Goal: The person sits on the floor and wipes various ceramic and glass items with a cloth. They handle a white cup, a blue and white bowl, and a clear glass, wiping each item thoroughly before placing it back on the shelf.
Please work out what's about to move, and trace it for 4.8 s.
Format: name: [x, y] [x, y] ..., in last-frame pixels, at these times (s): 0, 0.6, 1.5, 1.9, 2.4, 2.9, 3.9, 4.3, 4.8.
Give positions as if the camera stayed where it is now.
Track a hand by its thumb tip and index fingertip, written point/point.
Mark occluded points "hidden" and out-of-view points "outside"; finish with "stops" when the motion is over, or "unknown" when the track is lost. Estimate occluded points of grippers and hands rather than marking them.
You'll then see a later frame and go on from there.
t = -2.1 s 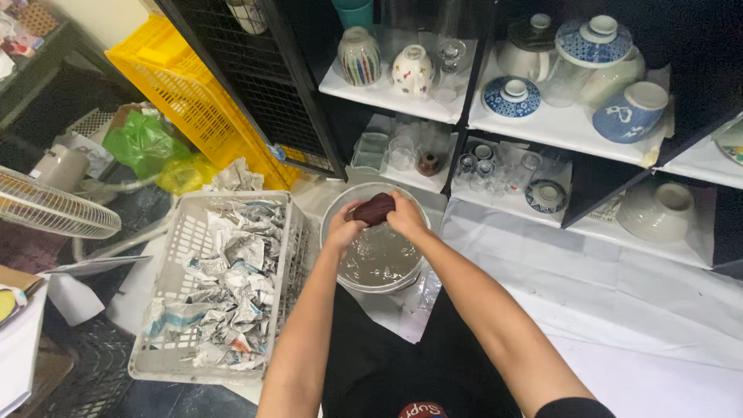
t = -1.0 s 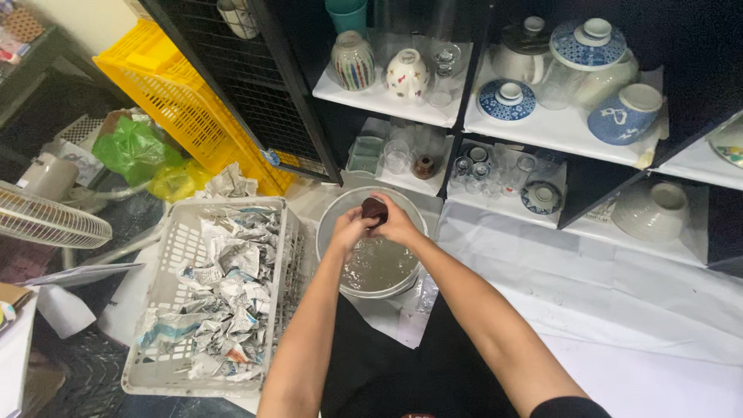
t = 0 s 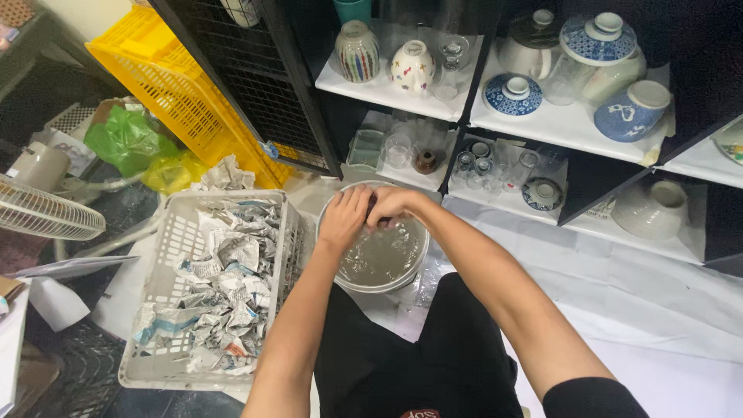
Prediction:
maroon cloth: [374, 206] [369, 215] [369, 185] [370, 186] [371, 191] [374, 206] [378, 208] [377, 215] [401, 208]
left hand: [363, 212]/[367, 189] [366, 220]/[365, 211] [343, 177]/[375, 163] [364, 157]/[364, 146] [370, 152]/[368, 155] [353, 185]/[344, 185] [373, 196]/[364, 202] [378, 211]/[368, 207] [378, 210]/[380, 206]
right hand: [372, 228]/[371, 221] [378, 219]/[370, 188] [374, 187]/[358, 203] [375, 186]/[363, 191] [368, 211]/[367, 197] [366, 216]/[374, 210] [372, 220]/[386, 196] [388, 207]/[390, 203] [404, 182]/[408, 182]

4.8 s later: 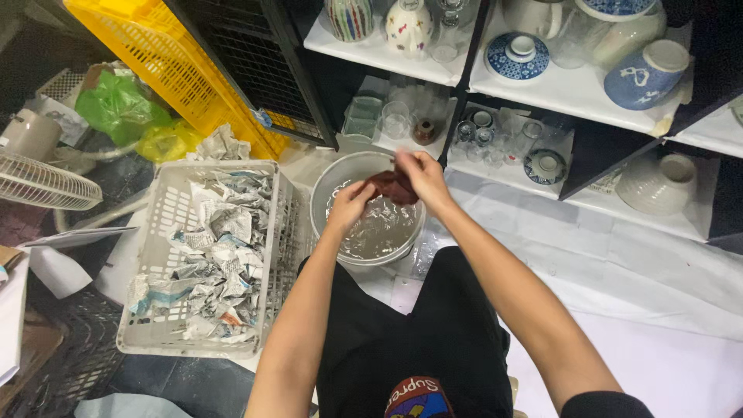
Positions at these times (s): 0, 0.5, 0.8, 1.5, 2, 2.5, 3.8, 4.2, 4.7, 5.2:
maroon cloth: [395, 186] [426, 176] [424, 181] [386, 181] [386, 177] [437, 201] [420, 205] [420, 214] [430, 212] [423, 220]
white teacup with colorful motifs: [409, 26] [409, 26] [409, 26] [409, 26] [409, 26] [409, 26] [404, 40] [408, 51] [386, 169] [380, 207]
left hand: [372, 188]/[374, 184] [386, 176]/[391, 170] [414, 161]/[407, 171] [382, 177]/[374, 158] [385, 211]/[380, 168] [399, 210]/[398, 189] [417, 68]/[403, 24] [425, 70]/[399, 17] [362, 161]/[378, 148] [376, 206]/[369, 179]
right hand: [397, 159]/[401, 159] [457, 129]/[439, 134] [440, 116]/[432, 146] [388, 127]/[394, 150] [377, 123]/[374, 128] [480, 180]/[471, 175] [415, 223]/[417, 205] [418, 221]/[418, 206] [425, 225]/[428, 201] [403, 247]/[408, 223]

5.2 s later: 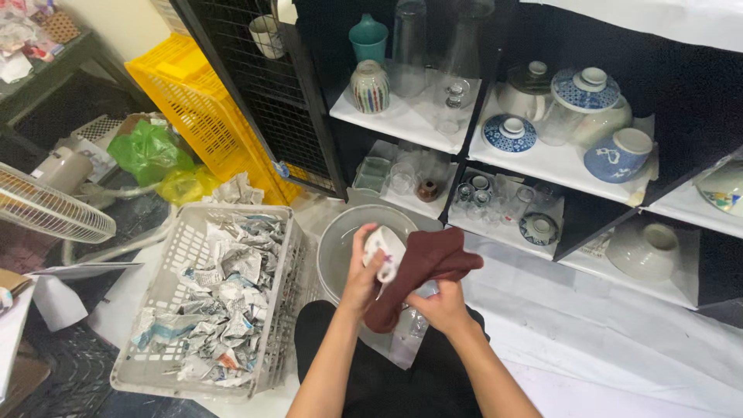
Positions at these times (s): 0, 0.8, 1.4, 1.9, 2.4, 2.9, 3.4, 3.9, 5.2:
maroon cloth: [424, 267] [434, 268] [432, 285] [428, 315] [416, 319] [429, 342] [441, 310] [466, 287] [433, 314]
white teacup with colorful motifs: [384, 252] [387, 268] [383, 278] [394, 283] [394, 280] [395, 287] [402, 288] [391, 280] [389, 299]
left hand: [381, 251]/[376, 225] [413, 292]/[374, 243] [394, 311]/[374, 248] [413, 321]/[387, 257] [390, 276]/[397, 250] [391, 276]/[400, 252] [398, 284]/[398, 257] [418, 315]/[377, 248] [386, 325]/[406, 264]
right hand: [403, 292]/[410, 269] [424, 279]/[427, 277] [425, 301]/[422, 289] [433, 292]/[423, 303] [429, 312]/[420, 306] [434, 329]/[416, 308] [430, 310]/[431, 285] [439, 308]/[460, 279] [416, 343]/[418, 319]

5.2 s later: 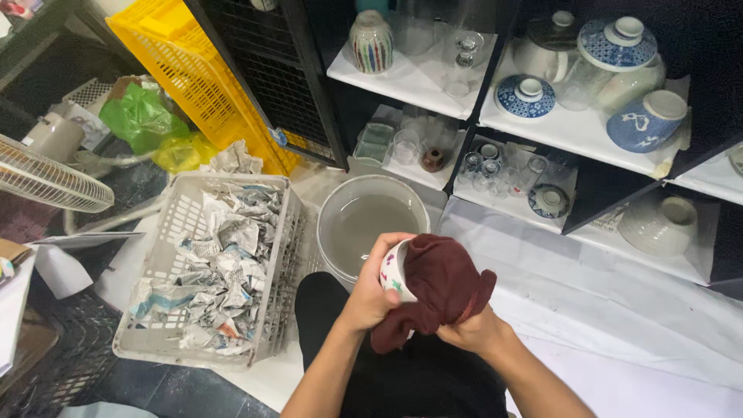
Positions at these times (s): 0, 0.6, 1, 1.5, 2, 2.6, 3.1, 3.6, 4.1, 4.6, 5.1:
maroon cloth: [441, 286] [463, 286] [469, 280] [456, 276] [455, 271] [455, 266] [460, 268] [451, 263] [448, 264] [449, 270] [458, 268]
white teacup with colorful motifs: [398, 272] [426, 272] [426, 278] [410, 264] [409, 265] [413, 263] [414, 269] [413, 267] [414, 269] [418, 271] [420, 273]
left hand: [395, 297]/[416, 235] [417, 311]/[412, 238] [425, 318]/[408, 243] [399, 297]/[391, 230] [405, 300]/[393, 231] [416, 299]/[398, 230] [416, 303]/[397, 234] [419, 302]/[402, 236] [425, 303]/[416, 244] [424, 304]/[419, 245] [423, 305]/[412, 240]
right hand: [422, 315]/[426, 291] [472, 288]/[469, 251] [452, 315]/[454, 254] [444, 294]/[445, 253] [452, 271]/[443, 243] [451, 282]/[443, 251] [454, 281]/[445, 247] [448, 263]/[438, 246] [447, 257]/[437, 250] [442, 259]/[433, 249] [435, 301]/[435, 247]

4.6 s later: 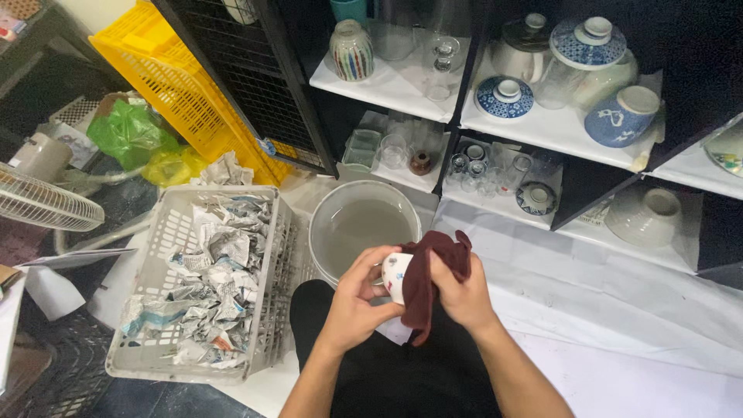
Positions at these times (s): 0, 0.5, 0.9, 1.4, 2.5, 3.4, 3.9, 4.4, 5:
maroon cloth: [431, 273] [438, 271] [434, 275] [445, 268] [443, 292] [452, 296] [455, 301] [451, 296] [437, 294]
white teacup with colorful motifs: [398, 276] [400, 278] [399, 281] [403, 280] [403, 274] [411, 283] [413, 289] [408, 290] [400, 287]
left hand: [406, 309]/[398, 250] [404, 310]/[391, 245] [410, 312]/[401, 253] [407, 312]/[392, 253] [399, 316]/[394, 235] [406, 316]/[393, 245] [406, 320]/[398, 259] [399, 321]/[395, 255] [380, 315]/[404, 253]
right hand: [424, 262]/[414, 253] [416, 305]/[415, 251] [429, 262]/[420, 248] [435, 267]/[429, 244] [416, 316]/[438, 253] [409, 325]/[408, 269] [405, 316]/[405, 265] [422, 311]/[414, 265] [413, 306]/[407, 261]

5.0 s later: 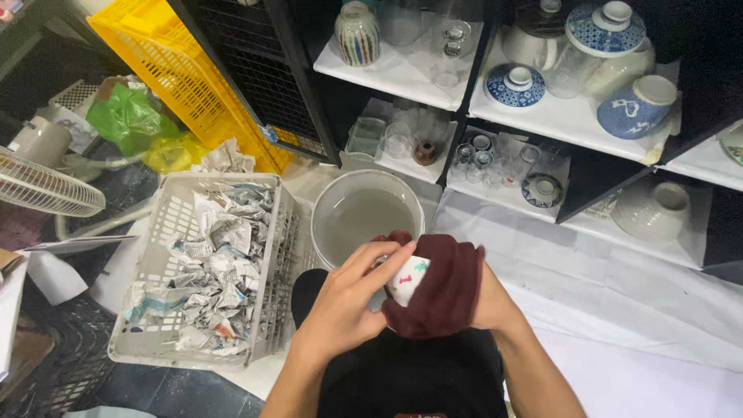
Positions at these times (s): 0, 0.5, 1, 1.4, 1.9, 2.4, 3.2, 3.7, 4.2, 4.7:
maroon cloth: [443, 287] [462, 301] [467, 296] [469, 293] [475, 292] [467, 291] [461, 282] [464, 285] [459, 289] [453, 286]
white teacup with colorful motifs: [407, 279] [438, 260] [423, 272] [420, 274] [427, 281] [421, 278] [415, 273] [423, 286] [415, 282] [414, 282]
left hand: [387, 307]/[413, 245] [429, 295]/[379, 239] [430, 317]/[401, 240] [430, 312]/[412, 247] [424, 313]/[422, 258] [427, 308]/[424, 255] [428, 311]/[397, 273] [420, 322]/[432, 284] [416, 319]/[418, 260] [422, 322]/[418, 258]
right hand: [420, 299]/[414, 253] [424, 281]/[421, 247] [422, 288]/[419, 254] [430, 282]/[427, 248] [426, 298]/[417, 264] [423, 299]/[416, 265] [413, 302]/[426, 239] [435, 312]/[427, 259] [422, 328]/[419, 291] [421, 296]/[423, 276]

